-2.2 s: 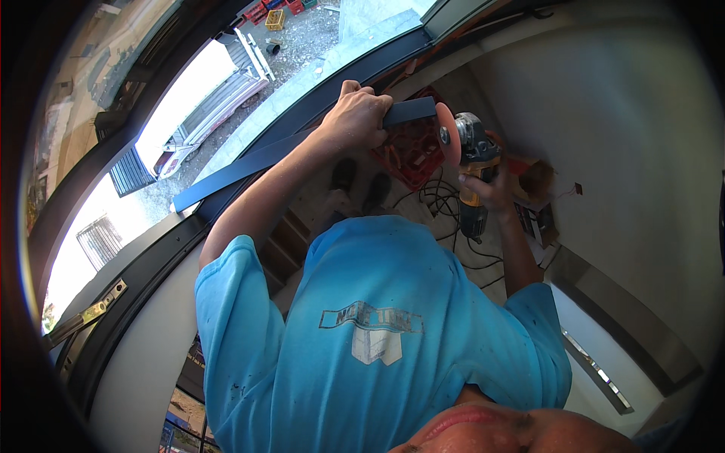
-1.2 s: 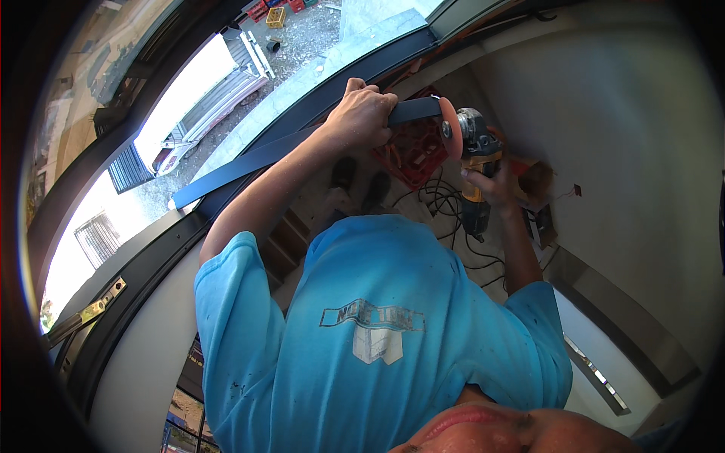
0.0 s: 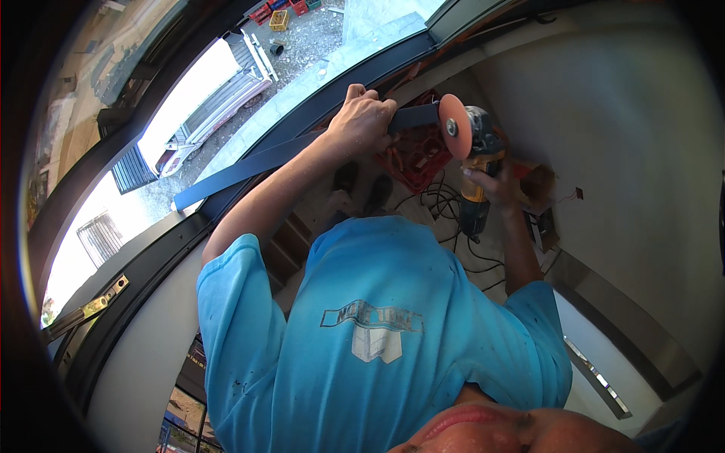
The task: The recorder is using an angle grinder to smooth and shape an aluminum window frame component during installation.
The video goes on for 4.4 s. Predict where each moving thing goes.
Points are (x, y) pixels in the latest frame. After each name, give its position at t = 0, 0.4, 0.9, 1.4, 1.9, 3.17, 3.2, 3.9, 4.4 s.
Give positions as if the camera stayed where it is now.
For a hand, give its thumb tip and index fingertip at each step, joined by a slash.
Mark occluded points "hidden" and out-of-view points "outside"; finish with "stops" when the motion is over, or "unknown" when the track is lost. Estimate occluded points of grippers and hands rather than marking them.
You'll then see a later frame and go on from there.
left hand: (398, 138)/(382, 123) (401, 136)/(381, 119) (405, 136)/(385, 116) (401, 136)/(384, 117) (401, 137)/(385, 118) (393, 127)/(379, 109) stops
right hand: (469, 173)/(483, 136) (474, 182)/(495, 140) (467, 179)/(489, 133) (467, 177)/(486, 131) (466, 175)/(484, 128) (459, 173)/(468, 147) (459, 173)/(470, 146) (457, 176)/(476, 131) (456, 171)/(474, 128)

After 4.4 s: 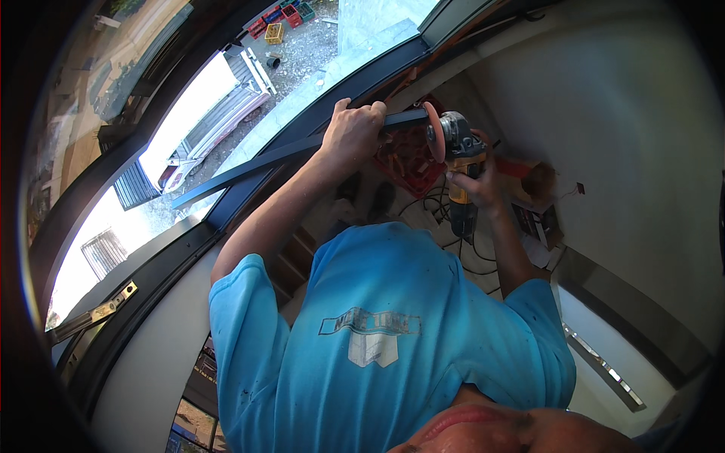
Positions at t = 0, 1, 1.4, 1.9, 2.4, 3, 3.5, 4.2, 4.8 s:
yellow and black angle grinder: (463, 162) (452, 174) (452, 171) (472, 195) (491, 214) (452, 176) (480, 182) (479, 185) (487, 191)
dark gray aluminum profile strip: (392, 120) (382, 121) (379, 119) (394, 124) (440, 144) (388, 210) (408, 195) (401, 216) (406, 217)
left hand: (386, 136)/(375, 122) (384, 140)/(367, 124) (381, 139)/(366, 124) (388, 141)/(415, 105) (443, 164)/(455, 114) (404, 186)/(397, 184) (418, 203)/(406, 202) (435, 205)/(423, 200) (436, 193)/(425, 202)
right hand: (454, 175)/(469, 131) (439, 183)/(462, 143) (442, 183)/(455, 148) (487, 204)/(470, 183) (500, 218)/(479, 201) (447, 183)/(448, 170) (485, 200)/(487, 164) (483, 204)/(484, 169) (486, 206)/(498, 175)

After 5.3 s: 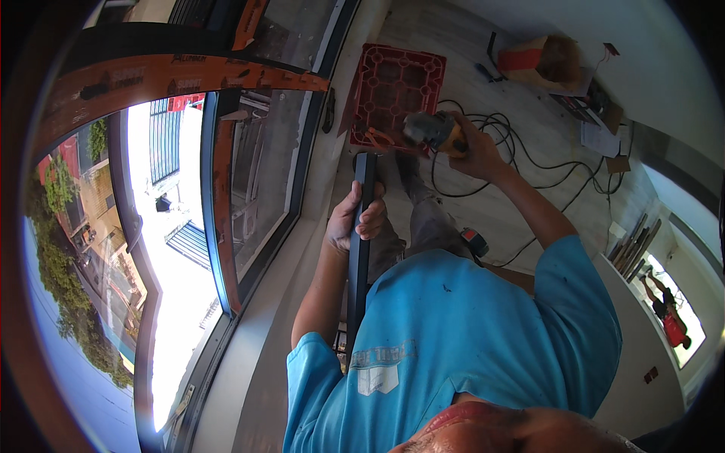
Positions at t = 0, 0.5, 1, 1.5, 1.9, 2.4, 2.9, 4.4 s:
yellow and black angle grinder: (446, 135) (410, 108) (393, 109) (396, 103) (396, 103) (396, 103) (396, 103) hidden
dark gray aluminum profile strip: (359, 243) (353, 253) (362, 276) (364, 275) (380, 246) (481, 217) (595, 262) (685, 265)
left hand: (351, 181)/(373, 194) (346, 209)/(357, 234) (363, 228)/(370, 241) (369, 223)/(373, 230) (387, 206)/(381, 213) (479, 226)/(465, 218) (590, 268)/(591, 257) (684, 265)/(684, 261)
right hand: (454, 159)/(453, 116) (409, 121)/(408, 121) (389, 119)/(388, 106) (398, 108)/(398, 94) (411, 137)/(411, 136) (495, 205)/(498, 202) (601, 265)/(598, 263) (686, 269)/(684, 267)

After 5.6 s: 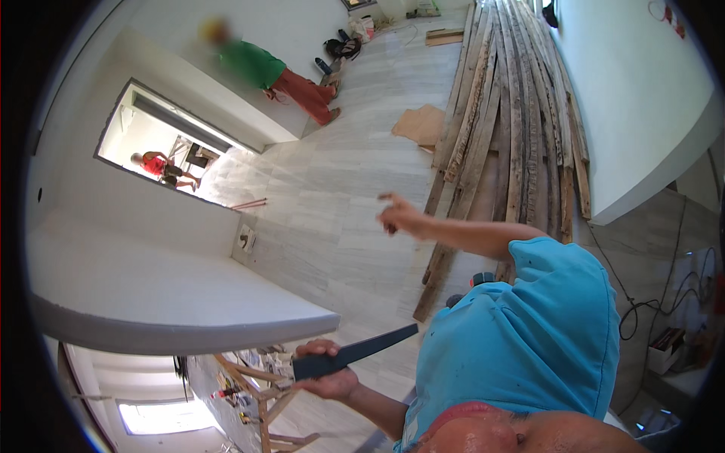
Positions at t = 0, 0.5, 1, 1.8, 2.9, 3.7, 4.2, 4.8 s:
dark gray aluminum profile strip: (349, 353) (243, 244) (227, 150) (286, 77) (348, 10) outside outside outside
left hand: (289, 388)/(317, 350) (200, 259)/(227, 243) (203, 157)/(227, 150) (262, 57)/(267, 59) outside outside outside outside
right hand: (380, 214)/(380, 198) (369, 52)/(371, 56) (327, 35)/(331, 37) (319, 94)/(316, 87) (367, 20)/(372, 20) (371, 5)/(375, 5) outside outside

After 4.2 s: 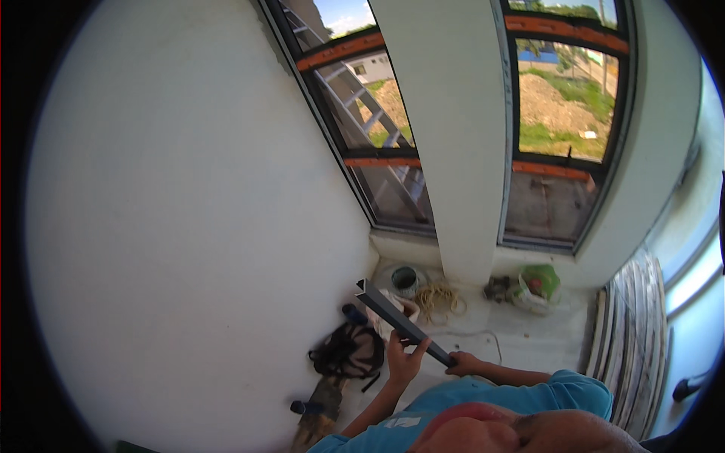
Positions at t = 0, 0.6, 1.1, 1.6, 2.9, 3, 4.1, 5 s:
dark gray aluminum profile strip: (402, 324) (373, 232) (362, 194) (369, 202) (321, 106) stops
left hand: (429, 339)/(414, 329) (398, 236)/(382, 231) (381, 207)/(363, 201) (388, 207)/(369, 208) (331, 112)/(322, 108) (331, 111)/(323, 108) (334, 119)/(326, 112) (332, 122)/(325, 113)
right hand: (446, 374)/(451, 363) (373, 56)/(362, 32) unknown

